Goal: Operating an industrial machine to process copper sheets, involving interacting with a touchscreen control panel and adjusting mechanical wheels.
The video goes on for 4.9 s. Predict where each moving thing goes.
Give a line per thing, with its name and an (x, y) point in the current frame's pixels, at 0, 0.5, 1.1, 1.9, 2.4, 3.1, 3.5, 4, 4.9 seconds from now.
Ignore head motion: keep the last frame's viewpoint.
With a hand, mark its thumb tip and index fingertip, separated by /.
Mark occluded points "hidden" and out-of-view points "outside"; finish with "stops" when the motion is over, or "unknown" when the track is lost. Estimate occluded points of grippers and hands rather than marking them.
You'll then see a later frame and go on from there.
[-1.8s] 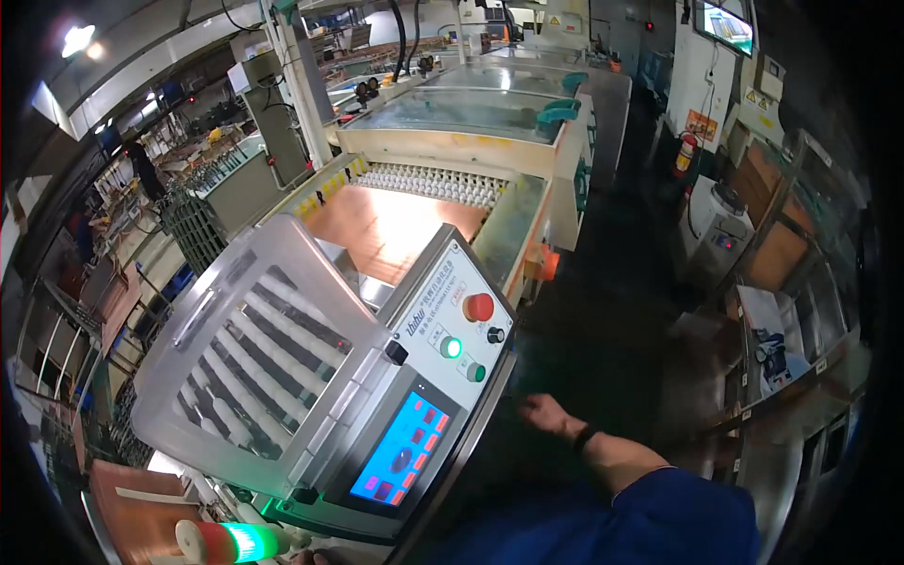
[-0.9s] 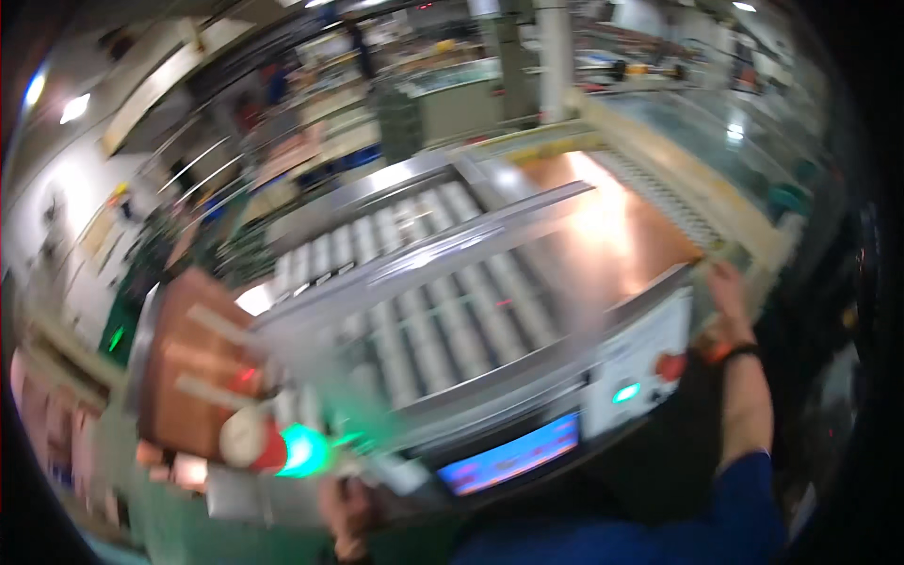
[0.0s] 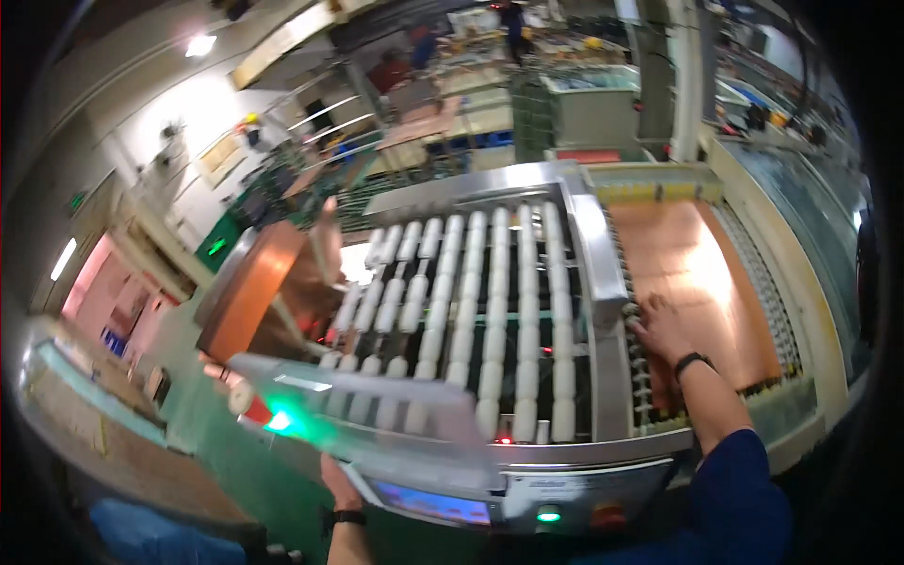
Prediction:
flat copper sheet: (689, 297) (726, 287) (732, 277) (737, 275) (742, 270) (748, 315) stops
left hand: (325, 456)/(338, 454) (356, 450)/(355, 451) (360, 448)/(355, 447) (357, 456)/(348, 452) (356, 459)/(344, 454) (355, 463)/(342, 451) (366, 461)/(359, 447) (369, 466)/(367, 452) (240, 366)/(222, 361)
right hand: (631, 325)/(639, 305) (659, 313)/(660, 301) (682, 313)/(680, 303) (701, 312)/(698, 301) (709, 307)/(706, 296) (742, 378)/(747, 366) (625, 548)/(631, 542) (567, 555)/(571, 549) outside

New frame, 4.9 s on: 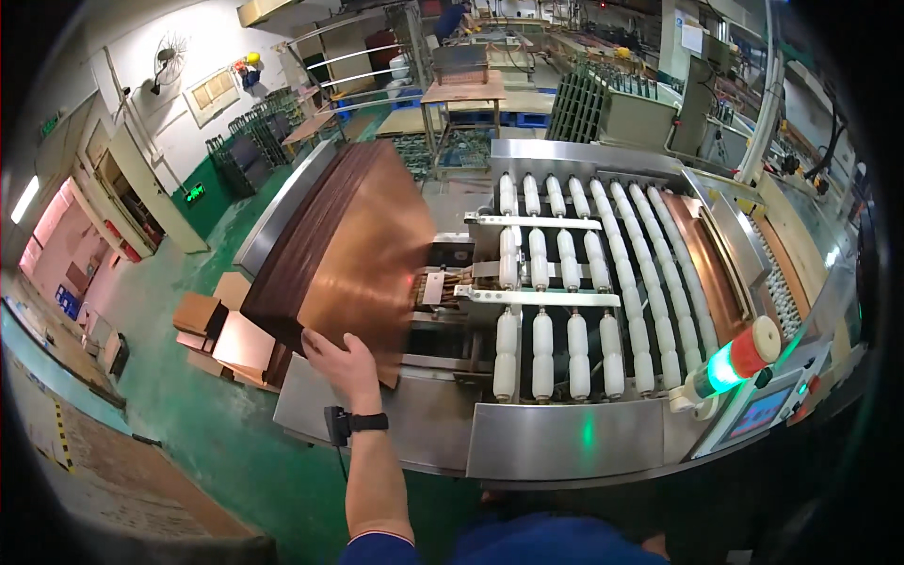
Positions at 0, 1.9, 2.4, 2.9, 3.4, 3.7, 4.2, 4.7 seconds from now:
flat copper sheet: (370, 261) (370, 261) (370, 261) (370, 261) (382, 262) (390, 260) (396, 260) (394, 251)
right hand: (636, 547)/(636, 542) (604, 513)/(599, 516) (599, 522)/(597, 523) (619, 525)/(616, 525) (627, 509)/(625, 511) (626, 512)/(623, 516) stops

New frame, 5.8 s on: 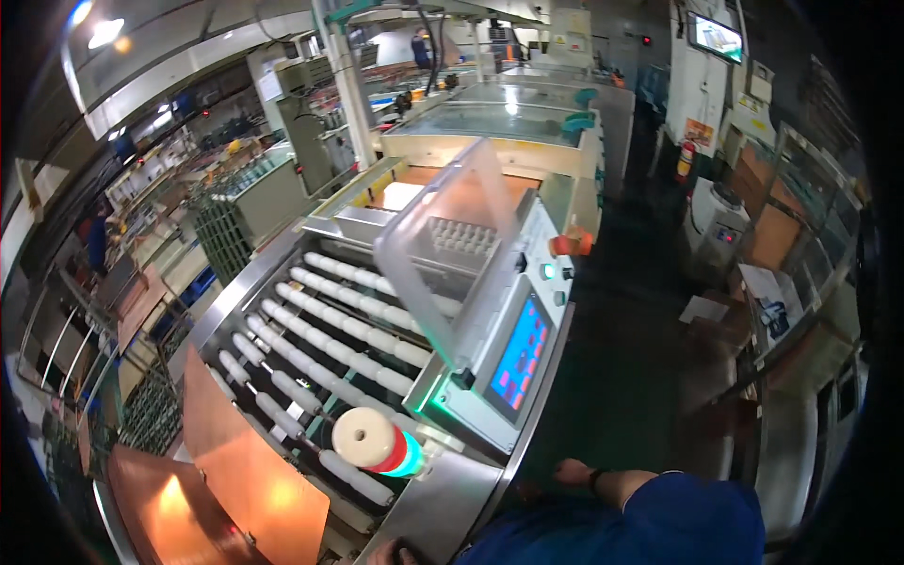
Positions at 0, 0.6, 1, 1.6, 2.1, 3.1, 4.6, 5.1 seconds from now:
left hand: (407, 551)/(398, 540) (406, 548)/(401, 545) (412, 544)/(400, 539) (430, 534)/(422, 527) (440, 530)/(433, 525) (444, 531)/(435, 523) (433, 534)/(432, 528) (426, 534)/(424, 530)
right hand: (552, 479)/(555, 476) (558, 482)/(564, 482) (581, 479)/(581, 481) (583, 485)/(580, 484) (581, 479)/(581, 478) (576, 475)/(575, 472) (561, 486)/(563, 485) (559, 484)/(559, 484)

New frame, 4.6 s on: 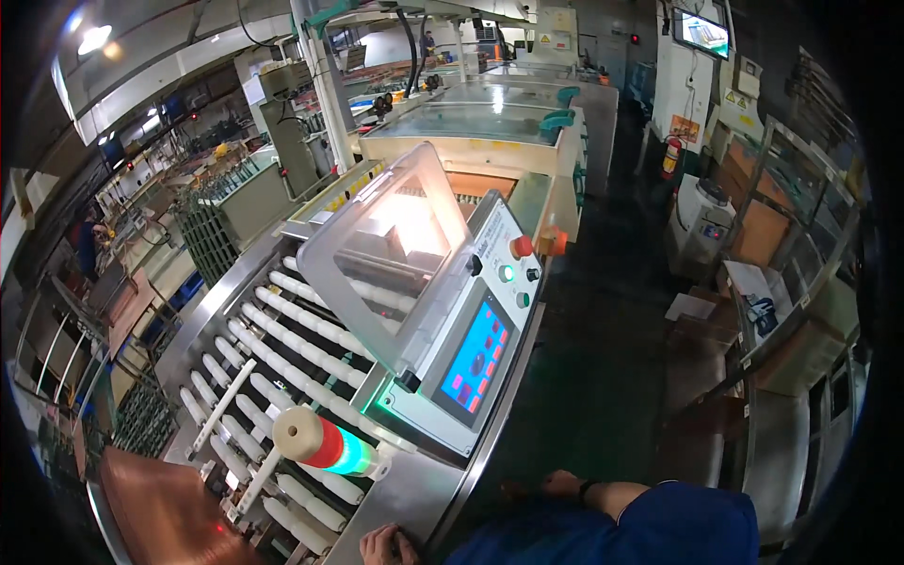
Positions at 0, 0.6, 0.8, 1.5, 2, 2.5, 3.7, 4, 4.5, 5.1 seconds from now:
left hand: (400, 535)/(399, 529) (396, 535)/(394, 531) (397, 535)/(393, 531) (391, 534)/(386, 531) (392, 518)/(388, 513) (409, 526)/(403, 521) (415, 526)/(405, 519) (417, 526)/(406, 517) (415, 528)/(406, 520) (427, 535)/(419, 529)
right hand: (541, 487)/(544, 486) (539, 486)/(540, 486) (534, 487)/(537, 486) (528, 487)/(542, 489) (524, 491)/(531, 490) (562, 493)/(562, 493) (547, 466)/(550, 463) (546, 468)/(549, 465) (550, 470)/(551, 470) (570, 496)/(569, 490)

